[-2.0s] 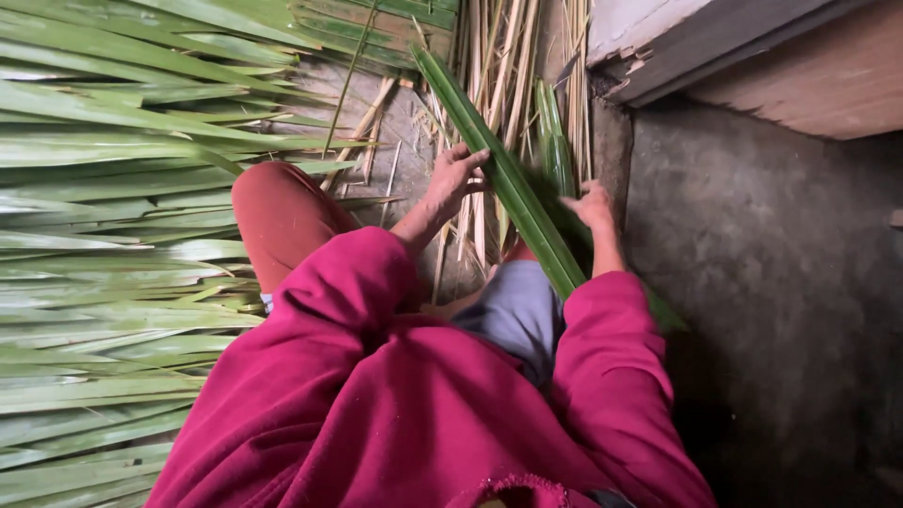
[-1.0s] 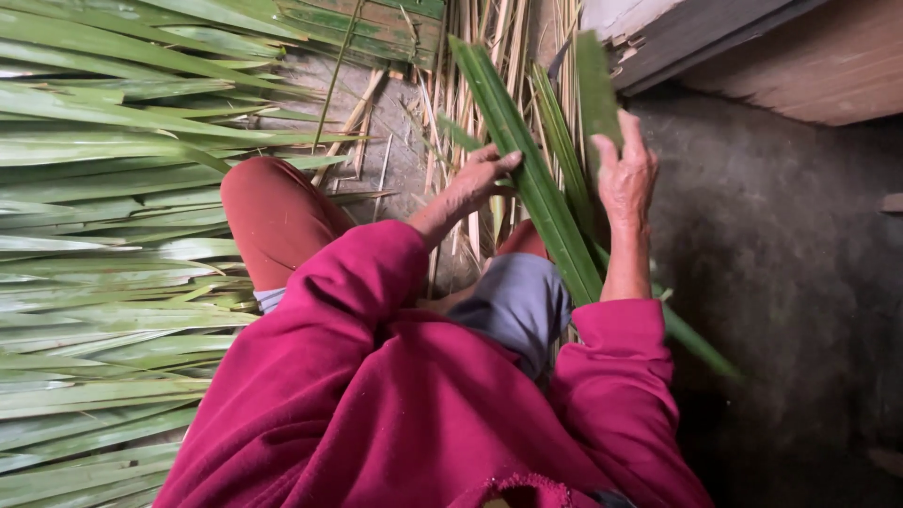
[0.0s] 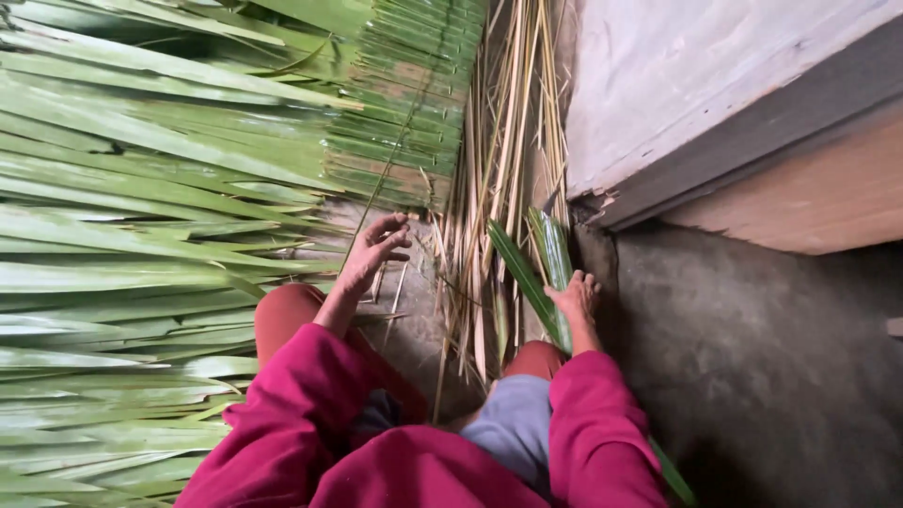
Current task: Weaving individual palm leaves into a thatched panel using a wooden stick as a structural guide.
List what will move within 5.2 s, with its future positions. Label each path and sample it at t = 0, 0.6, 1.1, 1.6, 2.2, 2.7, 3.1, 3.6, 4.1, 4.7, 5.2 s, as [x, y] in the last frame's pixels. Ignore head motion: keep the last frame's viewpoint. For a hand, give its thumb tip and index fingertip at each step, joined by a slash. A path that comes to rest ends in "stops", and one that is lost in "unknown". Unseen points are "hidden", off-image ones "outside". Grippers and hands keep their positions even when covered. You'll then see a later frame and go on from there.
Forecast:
bunch of green palm leaves: [559, 289] [576, 299] [557, 293] [604, 307] [602, 352] stops
thin green and pale strip: [401, 141] [403, 138] [422, 147] [440, 155] [448, 135] [458, 128] [467, 122] [430, 116] [432, 118] [394, 107] [398, 106]
left hand: [408, 232]/[406, 217] [363, 212]/[357, 206] [389, 238]/[387, 221] [424, 218]/[420, 207] [436, 202]/[430, 203] [420, 190]/[421, 190] [436, 189]/[444, 203] [397, 186]/[408, 189] [395, 188]/[406, 197] [372, 176]/[382, 176] [378, 180]/[388, 180]
right hand: [541, 284]/[577, 275] [552, 284]/[583, 271] [542, 301]/[570, 283] [574, 290]/[612, 275] [425, 249]/[444, 232] [494, 133]/[498, 113] [437, 172]/[446, 159] [529, 203]/[539, 204] [490, 205]/[528, 193] [527, 180]/[534, 183] [522, 200]/[550, 180]

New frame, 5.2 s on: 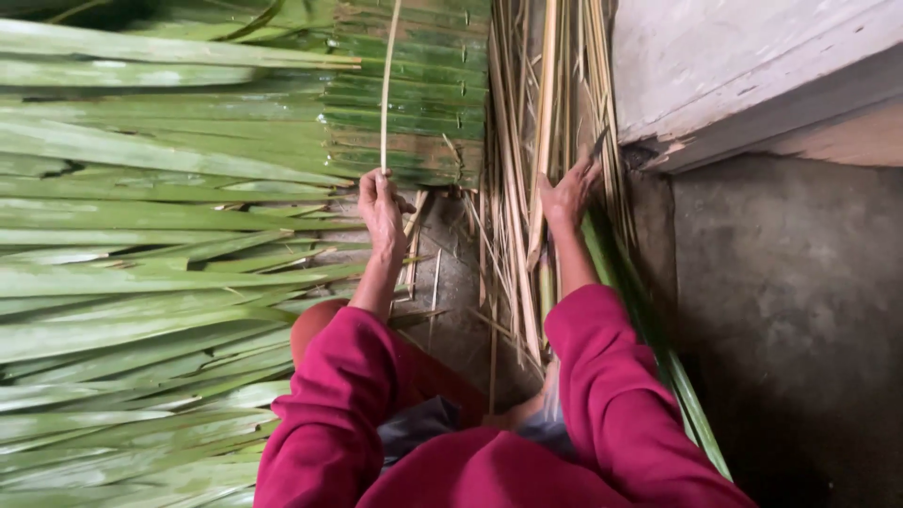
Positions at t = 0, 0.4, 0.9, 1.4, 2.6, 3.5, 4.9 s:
thin green and pale strip: [387, 85] [420, 85] [419, 94] [407, 108] hidden hidden hidden
left hand: [376, 175]/[387, 173] [399, 176]/[400, 172] [402, 182]/[397, 173] [409, 191]/[405, 180] [399, 254]/[386, 245] [393, 248]/[386, 242] [441, 168]/[445, 155]
right hand: [543, 173]/[575, 147] [492, 197]/[523, 173] [523, 178]/[526, 176] [492, 199]/[504, 176] [477, 270]/[475, 255] [537, 203]/[540, 208] [528, 113]/[529, 123]

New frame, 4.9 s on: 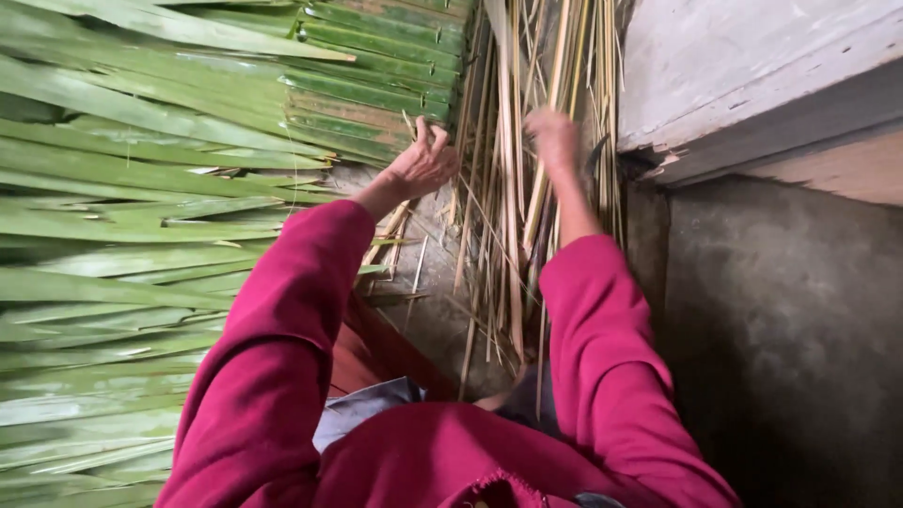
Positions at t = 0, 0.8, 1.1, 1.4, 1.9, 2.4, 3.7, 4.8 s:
thin green and pale strip: hidden hidden hidden [485, 148] [419, 99] [419, 106] [435, 123] [438, 116]
left hand: [444, 164]/[449, 153] [483, 196]/[467, 181] [470, 253]/[470, 257] [472, 263]/[470, 266] [413, 212]/[415, 212] [421, 210]/[416, 206] [442, 287]/[438, 269] unknown
right hand: [534, 118]/[534, 129] [521, 175]/[508, 175] [469, 226]/[456, 221] [478, 238]/[464, 233] [459, 262]/[454, 255] [449, 273]/[447, 263] [439, 220]/[441, 194] [454, 257]/[456, 246]

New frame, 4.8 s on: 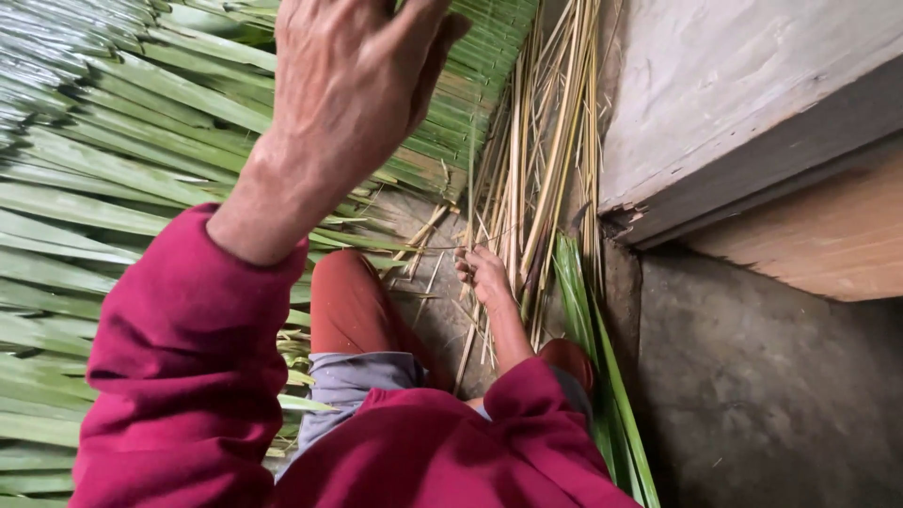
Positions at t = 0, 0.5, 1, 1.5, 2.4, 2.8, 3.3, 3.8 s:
thin green and pale strip: [471, 141] [464, 152] [474, 176] [483, 159] hidden hidden hidden hidden
right hand: [468, 255]/[470, 248] [461, 260]/[460, 250] [468, 265]/[469, 255] [462, 277]/[465, 264] [455, 294]/[459, 283] stops

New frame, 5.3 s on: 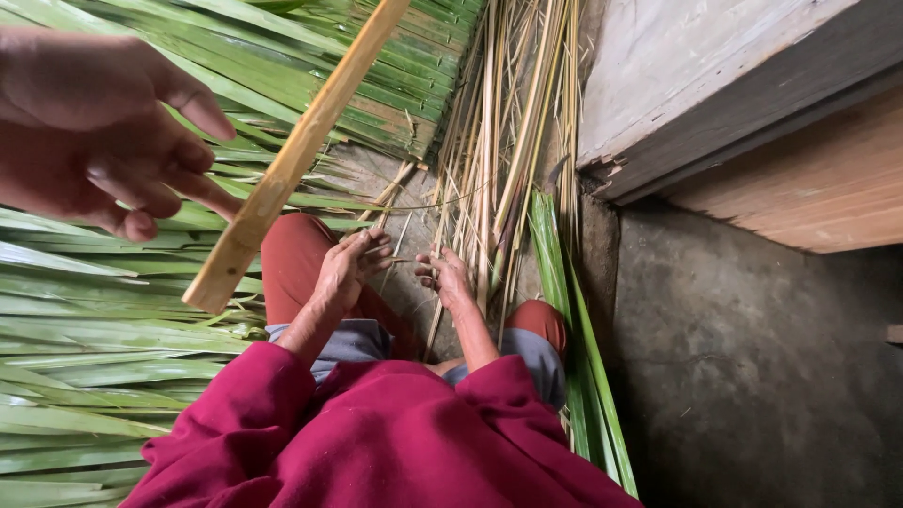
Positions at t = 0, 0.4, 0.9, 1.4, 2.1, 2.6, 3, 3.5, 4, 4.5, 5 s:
long flat wooden stick: [303, 148] [303, 148] [349, 165] [286, 221] [291, 209] [317, 166] [323, 156] [332, 173] [299, 223] [307, 211] [371, 114]
left hand: [364, 231]/[377, 231] [303, 129]/[377, 128] [352, 170]/[367, 173] [213, 335]/[226, 312] [194, 287]/[195, 283] [328, 160]/[319, 153] [297, 212]/[281, 207] [241, 319]/[226, 312] [225, 369]/[211, 356] [230, 310]/[211, 297] [398, 110]/[373, 87]
right hand: [434, 258]/[435, 244] [433, 260]/[435, 244] [434, 254]/[436, 240] [430, 251]/[430, 238] [423, 260]/[424, 251] [425, 264]/[427, 253] [424, 267]/[426, 255] [426, 274]/[428, 262] [453, 265]/[454, 249] [444, 292]/[445, 286] [589, 154]/[602, 141]

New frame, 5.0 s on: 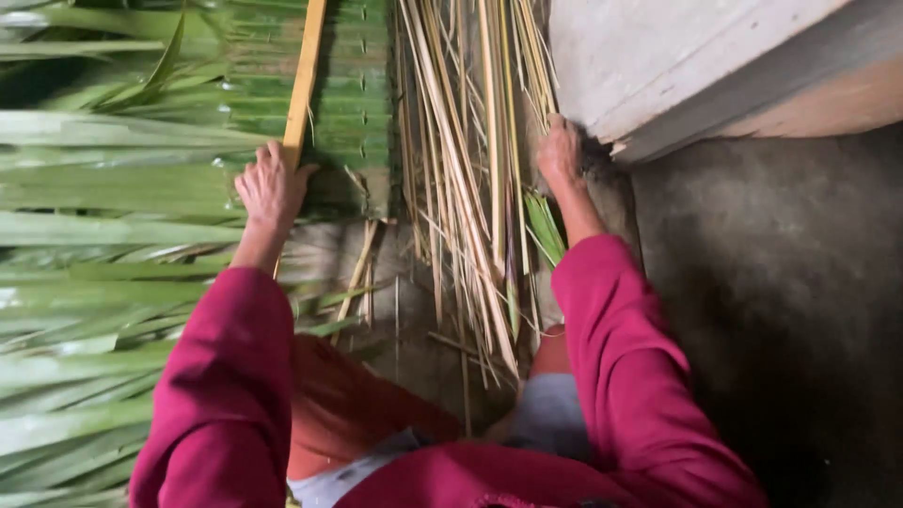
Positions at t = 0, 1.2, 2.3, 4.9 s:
long flat wooden stick: [288, 176] [256, 162] [247, 204] [247, 204]
thin flexible binding strip: [539, 78] [518, 13] [481, 113] [665, 334]
left hand: [315, 169]/[276, 155] [275, 246]/[257, 251] [295, 236]/[260, 225] [637, 224]/[671, 223]
right hand: [538, 138]/[548, 120] [534, 53]/[537, 48] [519, 200]/[519, 204] [751, 255]/[759, 237]

